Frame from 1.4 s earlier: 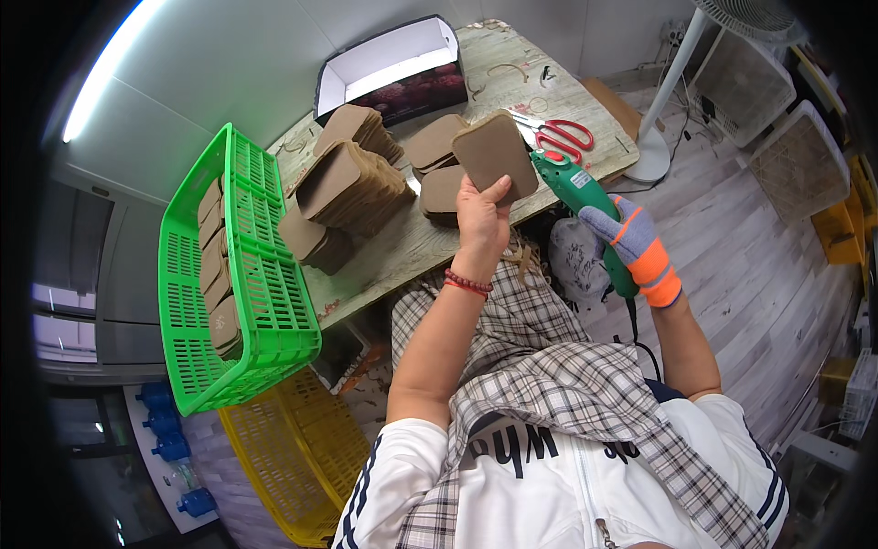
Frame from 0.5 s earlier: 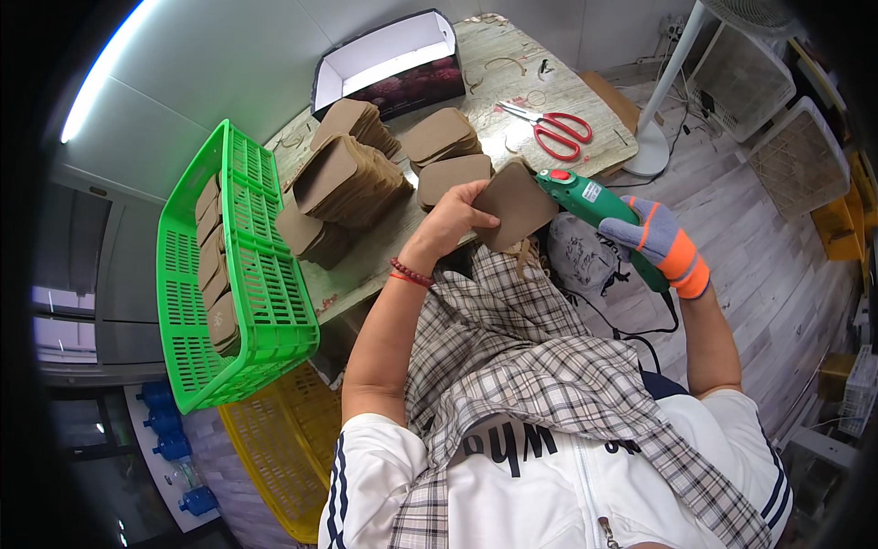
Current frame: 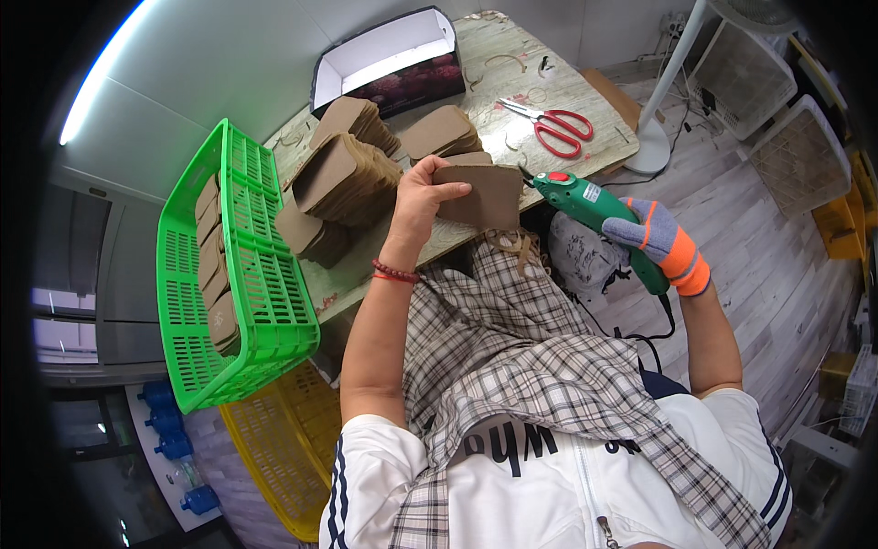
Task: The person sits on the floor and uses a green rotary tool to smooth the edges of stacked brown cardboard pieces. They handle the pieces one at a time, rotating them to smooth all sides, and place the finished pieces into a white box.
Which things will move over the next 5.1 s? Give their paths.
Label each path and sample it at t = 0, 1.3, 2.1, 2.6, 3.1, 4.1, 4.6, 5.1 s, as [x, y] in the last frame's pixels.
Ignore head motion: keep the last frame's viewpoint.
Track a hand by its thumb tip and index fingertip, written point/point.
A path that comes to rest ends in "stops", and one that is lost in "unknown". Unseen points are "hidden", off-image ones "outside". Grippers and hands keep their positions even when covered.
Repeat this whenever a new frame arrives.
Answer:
green electric cutting tool: [595, 209] [581, 211] [587, 208] [573, 200] [576, 194] [603, 205] [593, 201] [586, 217]
brown cardboard piece: [480, 196] [483, 196] [459, 162] stops
brown cardboard piece: [435, 130] [435, 130] [441, 123] [431, 113] [463, 125] [498, 181] [498, 203] [484, 202]
left hand: [468, 188]/[458, 172] [469, 179]/[464, 160] [424, 145]/[411, 111] [436, 130]/[422, 120] [474, 144]/[457, 130] [484, 199]/[488, 174] [481, 209]/[482, 187] [472, 183]/[464, 173]
right hand: [606, 223]/[610, 229] [588, 226]/[590, 227] [590, 223]/[597, 227] [574, 216]/[582, 221] [574, 211]/[582, 216] [609, 223]/[617, 223] [598, 218]/[606, 221] [597, 233]/[603, 237]

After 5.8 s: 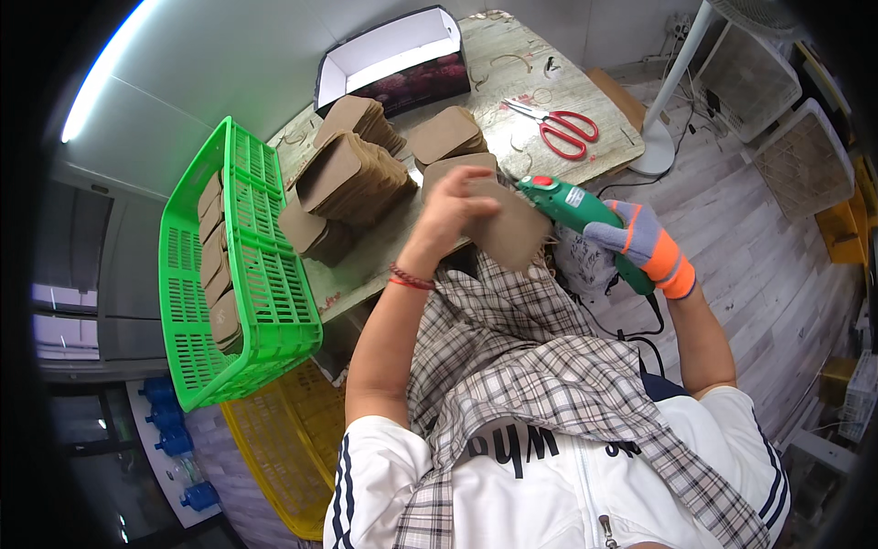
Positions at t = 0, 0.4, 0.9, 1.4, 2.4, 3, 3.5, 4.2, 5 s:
green electric cutting tool: [580, 211] [600, 210] [596, 208] [586, 198] [587, 185] [603, 212] [598, 206] [585, 223] [594, 210]
brown cardboard piece: [505, 224] [458, 175] [458, 175] [458, 175] [458, 175] [458, 175] [458, 175] [458, 175] hidden
brown cardboard piece: [442, 132] [442, 132] [452, 121] [422, 102] [495, 160] [498, 192] [502, 209] [499, 219] [457, 178]
left hand: [494, 200]/[489, 175] [430, 164]/[421, 133] [422, 136]/[421, 121] [432, 117]/[423, 112] [506, 178]/[496, 156] [483, 207]/[491, 180] [484, 214]/[489, 190] [495, 197]/[489, 186] [435, 169]/[424, 145]
right hand: [587, 228]/[593, 231] [602, 226]/[605, 225] [599, 222]/[606, 227] [587, 214]/[594, 215] [586, 202]/[594, 205] [611, 230]/[617, 231] [600, 228]/[608, 228] [595, 241]/[602, 244] [598, 224]/[603, 228]

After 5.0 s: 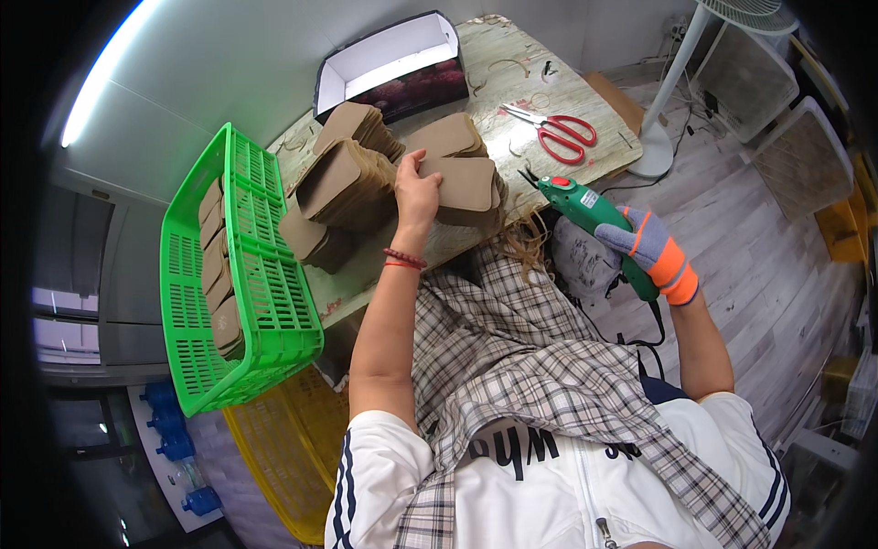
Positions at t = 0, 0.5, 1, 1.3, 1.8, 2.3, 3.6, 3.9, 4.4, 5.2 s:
green electric cutting tool: [594, 214] [594, 214] [587, 208] [577, 201] [581, 198] [599, 189] [591, 227] [588, 228] [587, 212] [595, 208]
brown cardboard piece: [458, 183] [473, 169] [473, 169] [473, 169] [473, 169] [473, 169] [473, 169] [473, 169] [473, 169] hidden
brown cardboard piece: [440, 136] [451, 133] [431, 108] [450, 123] [476, 139] [504, 174] [491, 216] [506, 227] [498, 208] [451, 180]
brown cardboard piece: hidden hidden hidden hidden [442, 142] [442, 142] [442, 142] [442, 142] [442, 142] [456, 128]
left hand: [437, 173]/[425, 149] [426, 135]/[430, 125] [428, 123]/[419, 118] [458, 139]/[444, 129] [485, 154]/[470, 141] [506, 185]/[496, 168] [478, 191]/[471, 180] [499, 208]/[495, 193] [480, 191]/[476, 158] [432, 145]/[423, 132]
right hand: [598, 228]/[603, 231] [596, 228]/[604, 232] [588, 223]/[594, 226] [576, 220]/[586, 223] [577, 217]/[587, 215] [600, 209]/[606, 210] [600, 246]/[600, 240] [597, 246]/[600, 245] [591, 231]/[596, 233] [597, 224]/[601, 225]

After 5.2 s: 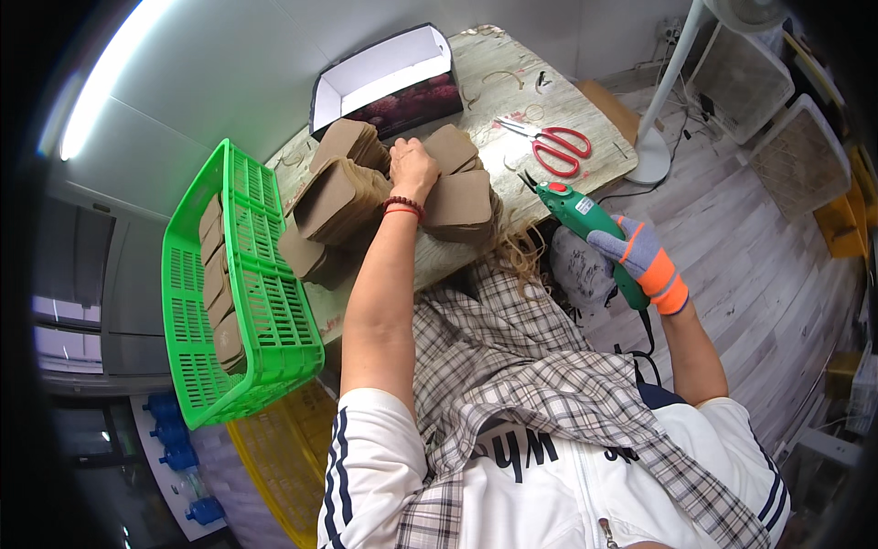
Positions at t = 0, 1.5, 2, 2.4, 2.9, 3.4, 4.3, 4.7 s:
green electric cutting tool: [589, 221] [585, 197] [605, 221] [599, 218] [593, 235] [582, 235] [591, 226] [589, 222]
brown cardboard piece: [447, 147] [493, 185] [493, 206] [510, 232] [475, 226] [503, 252] [426, 201] [426, 201]
brown cardboard piece: hidden [439, 160] [439, 160] [439, 160] [439, 160] [439, 160] [439, 160] [453, 148]
left hand: [427, 161]/[417, 148] [506, 192]/[495, 173] [485, 213]/[487, 185] [494, 231]/[501, 208] [464, 201]/[456, 188] [501, 229]/[499, 211] [421, 154]/[421, 142] [428, 155]/[423, 144]
right hand: [590, 238]/[595, 237] [584, 215]/[592, 218] [611, 240]/[613, 237] [604, 239]/[610, 240] [603, 255]/[608, 254] [591, 256]/[598, 258] [594, 240]/[600, 241] [592, 237]/[599, 239]

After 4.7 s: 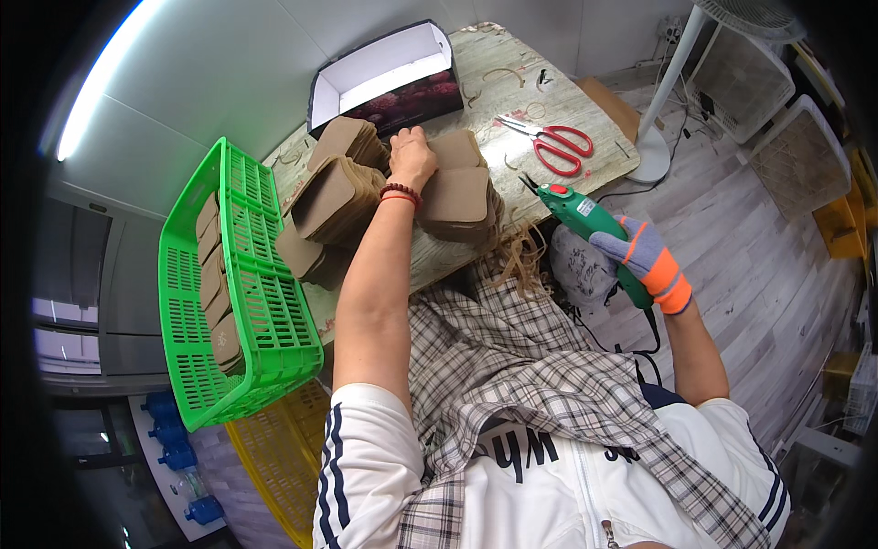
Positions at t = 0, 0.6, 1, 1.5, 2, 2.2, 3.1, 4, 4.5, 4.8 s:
green electric cutting tool: [590, 222] [581, 208] [575, 209] [589, 194] [615, 216] [608, 221] [587, 240] [592, 222] stops
brown cardboard piece: [451, 148] [415, 119] [445, 152] [500, 184] [501, 211] [506, 224] [477, 249] [444, 207] [455, 201] [455, 201]
left hand: [425, 154]/[420, 142] [429, 125]/[420, 121] [466, 152]/[452, 140] [510, 188]/[500, 170] [492, 207]/[493, 179] [493, 223]/[499, 196] [466, 204]/[460, 192] [428, 190]/[412, 161] [427, 156]/[423, 142] [432, 147]/[420, 138]
right hand: [593, 238]/[600, 240] [581, 227]/[589, 228] [574, 227]/[583, 230] [589, 211]/[595, 216] [622, 234]/[622, 234] [615, 240]/[619, 240] [597, 262]/[595, 254] [595, 242]/[598, 241] stops

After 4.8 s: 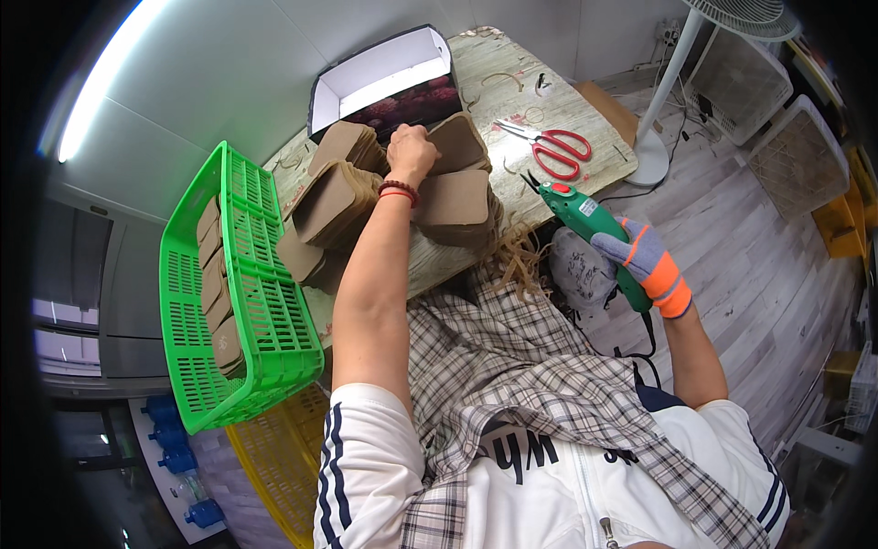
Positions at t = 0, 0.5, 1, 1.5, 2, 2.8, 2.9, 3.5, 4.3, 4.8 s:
green electric cutting tool: [593, 224] [576, 211] [576, 211] [593, 197] [600, 227] [593, 235] [592, 237] [581, 244] [604, 228] [606, 223]
brown cardboard piece: [454, 141] [437, 144] [463, 159] [499, 189] [503, 221] [473, 234] [473, 235] [493, 245] [461, 196] [461, 196]
brown cardboard piece: hidden hidden hidden [452, 163] [452, 163] [452, 163] [452, 163] [452, 163] [452, 163] [471, 150]
left hand: [435, 150]/[424, 141] [454, 154]/[440, 142] [482, 171]/[466, 157] [508, 201]/[498, 179] [489, 235]/[497, 205] [457, 232]/[451, 216] [457, 232]/[452, 215] [489, 231]/[485, 203] [425, 169]/[426, 152] [440, 157]/[434, 146]
right hand: [595, 240]/[600, 242] [575, 230]/[585, 231] [574, 230]/[582, 231] [593, 217]/[600, 220] [609, 248]/[616, 247] [601, 255]/[606, 255] [601, 257]/[606, 256] [590, 267]/[591, 255] [605, 244]/[609, 245] [607, 239]/[613, 243]

